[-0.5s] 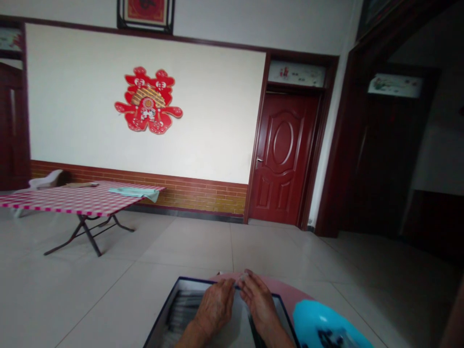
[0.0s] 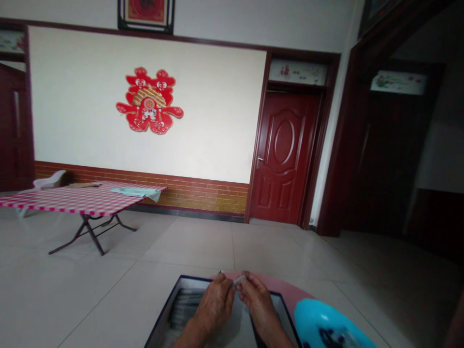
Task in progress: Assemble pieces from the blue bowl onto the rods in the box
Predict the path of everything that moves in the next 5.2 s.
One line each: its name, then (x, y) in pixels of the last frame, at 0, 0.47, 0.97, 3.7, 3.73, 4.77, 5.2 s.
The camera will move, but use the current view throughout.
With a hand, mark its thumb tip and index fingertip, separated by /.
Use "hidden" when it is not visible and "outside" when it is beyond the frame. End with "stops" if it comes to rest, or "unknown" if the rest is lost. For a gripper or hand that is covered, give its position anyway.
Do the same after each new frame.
black pen tip piece: hidden hidden hidden (272, 283) (266, 279) (243, 279) (241, 279)
left hand: (233, 287)/(238, 291) (234, 287)/(238, 294) (235, 288)/(236, 299) (241, 285)/(247, 285) (241, 283)/(247, 283) (237, 283)/(244, 276) (234, 285)/(239, 282)
right hand: (243, 278)/(242, 274) (241, 278)/(240, 275) (242, 279)/(242, 275) (274, 288)/(272, 286) (268, 284)/(266, 281) (246, 278)/(241, 276) (244, 281)/(239, 279)

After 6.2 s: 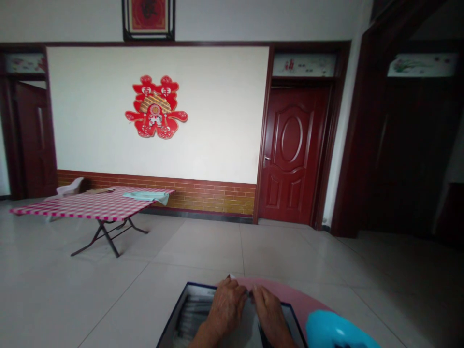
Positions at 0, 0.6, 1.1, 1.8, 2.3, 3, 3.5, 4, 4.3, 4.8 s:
translucent pen barrel: (241, 291) (241, 292) (240, 293) (241, 294) (241, 292) (230, 279) (232, 274) (242, 297) stops
left hand: (243, 294)/(247, 298) (244, 296)/(248, 300) (243, 296)/(246, 300) (243, 298)/(247, 300) (246, 296)/(250, 292) (236, 275)/(234, 272) (237, 278)/(233, 265) (246, 298)/(248, 297) (246, 299)/(247, 299) (249, 304)/(253, 299)

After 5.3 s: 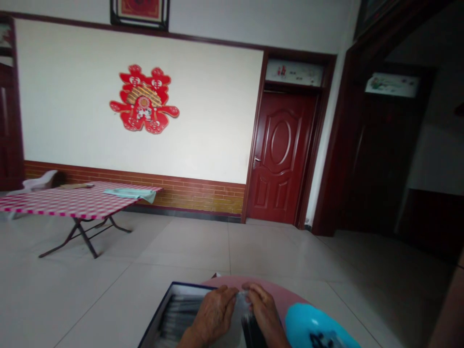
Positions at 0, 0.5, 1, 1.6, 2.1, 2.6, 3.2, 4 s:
translucent pen barrel: (232, 293) (233, 295) (232, 297) (232, 298) (232, 296) (200, 299) (198, 298) hidden
left hand: (232, 298)/(239, 292) (235, 303)/(244, 295) (232, 300)/(235, 307) (231, 306)/(234, 309) (233, 298)/(234, 298) (195, 305)/(199, 307) (192, 306)/(197, 306) (187, 339)/(187, 345)
right hand: (250, 290)/(243, 287) (250, 294)/(246, 292) (246, 292)/(243, 285) (246, 295)/(246, 292) (250, 288)/(248, 281) (239, 300)/(236, 294) (233, 310)/(229, 308) (232, 315)/(227, 317)

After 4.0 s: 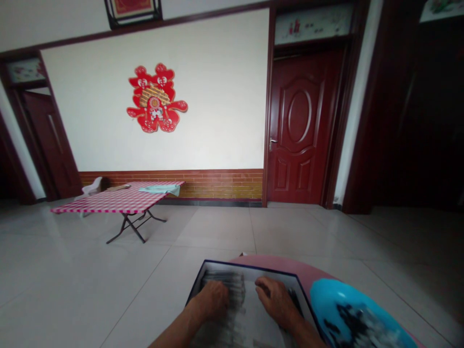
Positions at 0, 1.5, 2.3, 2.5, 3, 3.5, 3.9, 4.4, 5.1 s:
translucent pen barrel: hidden (232, 290) (240, 278) (246, 275) (262, 273) (248, 274) (250, 277) (250, 278) (257, 276)
thin black pen refill: hidden hidden hidden hidden hidden hidden (267, 295) (267, 292) (263, 274)
left hand: (223, 304)/(223, 308) (226, 297)/(228, 299) (238, 263)/(239, 269) (237, 260)/(240, 266) (258, 282)/(263, 268) (249, 281)/(253, 272) (250, 283)/(253, 274) (249, 283)/(253, 274) (255, 284)/(261, 274)
right hand: (259, 287)/(254, 289) (259, 287)/(254, 290) (256, 283)/(251, 291) (255, 279)/(252, 290) (267, 271)/(262, 271) (274, 296)/(270, 293) (271, 297)/(268, 297) (272, 293)/(270, 296) (265, 276)/(263, 268)

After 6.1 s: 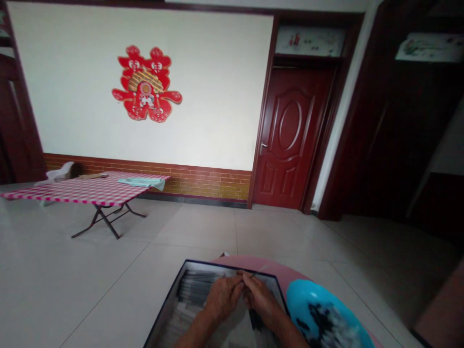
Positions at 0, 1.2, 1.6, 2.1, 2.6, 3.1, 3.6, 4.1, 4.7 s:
black pen tip piece: hidden hidden hidden (279, 280) (246, 271) (244, 276) (242, 280) stops
left hand: (242, 285)/(250, 287) (237, 286)/(245, 278) (237, 285)/(245, 278) (238, 284)/(243, 274) (236, 280)/(241, 274) (236, 284)/(243, 277) (235, 286)/(241, 283) (235, 284)/(240, 283) (239, 286)/(241, 290)
right hand: (245, 274)/(239, 276) (316, 325)/(318, 331) (312, 328)/(311, 332) (282, 286)/(276, 285) (247, 272)/(244, 274) (245, 276)/(242, 279) (244, 279)/(241, 281) (244, 282)/(239, 278) (245, 275)/(244, 293)

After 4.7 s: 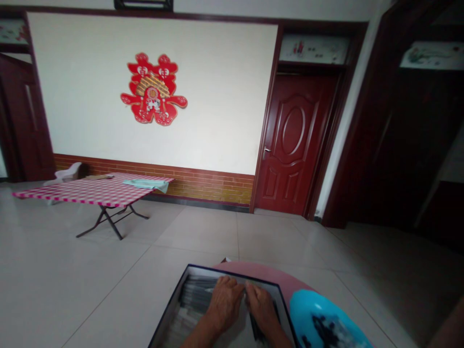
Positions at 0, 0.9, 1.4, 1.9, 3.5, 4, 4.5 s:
translucent pen barrel: (239, 288) (237, 289) (237, 288) (238, 290) (240, 286) (248, 289) (247, 291)
left hand: (241, 293)/(243, 297) (239, 293)/(241, 297) (238, 293)/(242, 296) (239, 294)/(241, 298) (244, 286)/(247, 285) (255, 294)/(258, 290) (253, 296)/(257, 291)
right hand: (247, 282)/(246, 300) (246, 286)/(245, 298) (247, 286)/(245, 296) (246, 286)/(247, 301) (321, 323)/(312, 323) outside outside/(301, 343)

